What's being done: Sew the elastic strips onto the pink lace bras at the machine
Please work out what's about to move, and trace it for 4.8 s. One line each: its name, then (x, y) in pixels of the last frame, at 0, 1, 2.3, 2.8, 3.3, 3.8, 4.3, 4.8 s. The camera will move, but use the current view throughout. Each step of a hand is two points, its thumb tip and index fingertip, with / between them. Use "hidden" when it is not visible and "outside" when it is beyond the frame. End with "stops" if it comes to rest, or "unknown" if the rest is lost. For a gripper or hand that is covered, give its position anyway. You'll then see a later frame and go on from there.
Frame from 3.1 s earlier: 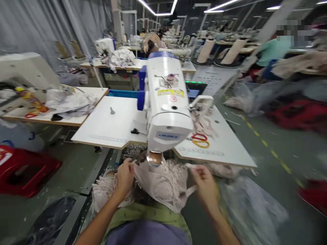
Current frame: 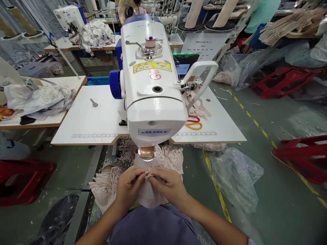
pink lace bra: (150, 189) (150, 180) (153, 169) (162, 165) (162, 164) (162, 164) (157, 165) (131, 193)
left hand: (145, 173)/(149, 173) (150, 176)/(149, 181) (136, 159)/(146, 153) (141, 158)/(147, 154) (143, 158)/(149, 154) (144, 160)/(149, 152) (141, 160)/(142, 159) (120, 176)/(124, 184)
right hand: (151, 177)/(148, 180) (153, 179)/(151, 179) (156, 156)/(155, 145) (156, 145)/(150, 143) (156, 144)/(148, 138) (157, 146)/(154, 136) (159, 154)/(158, 156) (128, 176)/(124, 168)

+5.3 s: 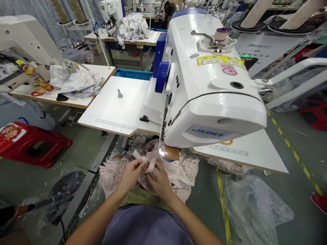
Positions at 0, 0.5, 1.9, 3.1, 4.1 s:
pink lace bra: (153, 174) (162, 180) (165, 179) (161, 175) (170, 183)
red and yellow scissors: (226, 142) (226, 142) (179, 183) (174, 184) (237, 133)
left hand: (146, 162)/(149, 167) (151, 166)/(154, 169) (159, 163)/(161, 172) (155, 159)/(155, 169) (174, 178)/(167, 184)
right hand: (148, 172)/(145, 171) (156, 168)/(153, 162) (176, 190)/(175, 177) (173, 189)/(171, 179) (174, 195)/(165, 172)

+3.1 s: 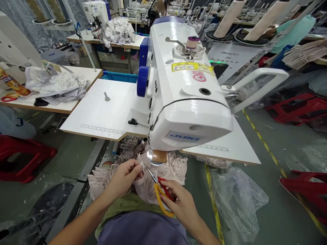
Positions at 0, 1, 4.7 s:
pink lace bra: (149, 181) (158, 189) (165, 172)
red and yellow scissors: (161, 189) (209, 131) (209, 131)
left hand: (142, 165)/(143, 175) (162, 182)/(156, 190) (150, 155)/(153, 155)
right hand: (163, 194)/(160, 183) (163, 201)/(154, 177) (168, 148)/(162, 146)

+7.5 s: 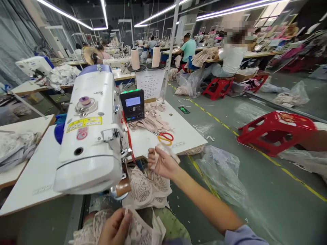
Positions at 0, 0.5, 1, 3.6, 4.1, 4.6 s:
pink lace bra: (143, 230) outside outside (132, 226) (131, 223) (132, 216)
pink elastic strip: (168, 152) (149, 204) (145, 208) hidden hidden hidden
left hand: (132, 213)/(135, 223) (125, 217)/(128, 225) (126, 218)/(124, 237) (122, 197)/(128, 200) (120, 197)/(125, 194) (114, 198)/(118, 196)
right hand: (155, 145)/(151, 155) (144, 214)/(144, 213) (142, 214)/(144, 218) unknown

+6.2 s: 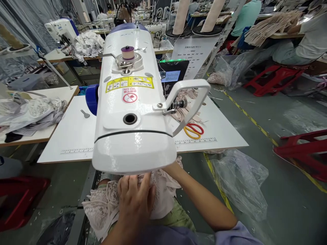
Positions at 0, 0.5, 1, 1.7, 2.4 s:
pink lace bra: (158, 194) (160, 194) (145, 196) (145, 192) (167, 229)

